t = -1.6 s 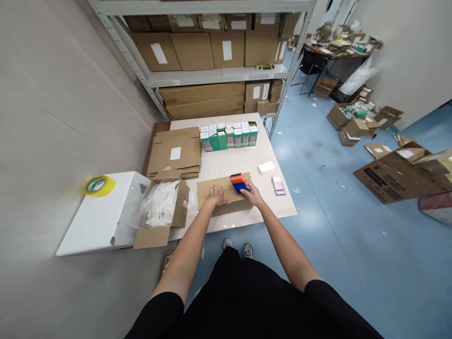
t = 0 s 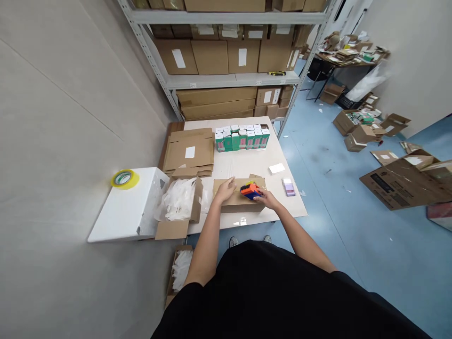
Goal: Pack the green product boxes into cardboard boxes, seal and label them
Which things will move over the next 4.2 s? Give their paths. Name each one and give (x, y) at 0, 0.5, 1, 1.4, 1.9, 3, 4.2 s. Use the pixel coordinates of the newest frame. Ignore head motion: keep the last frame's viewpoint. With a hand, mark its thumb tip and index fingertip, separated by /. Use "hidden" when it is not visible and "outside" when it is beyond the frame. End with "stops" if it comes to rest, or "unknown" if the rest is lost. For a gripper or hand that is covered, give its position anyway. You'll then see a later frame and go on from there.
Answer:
left hand: (236, 184)/(235, 176) (246, 182)/(244, 182) (222, 180)/(222, 182) (207, 187)/(207, 189) (209, 190)/(209, 192) unknown
right hand: (253, 198)/(250, 191) (255, 195)/(252, 188) (253, 191)/(255, 190) (246, 188)/(252, 189) stops

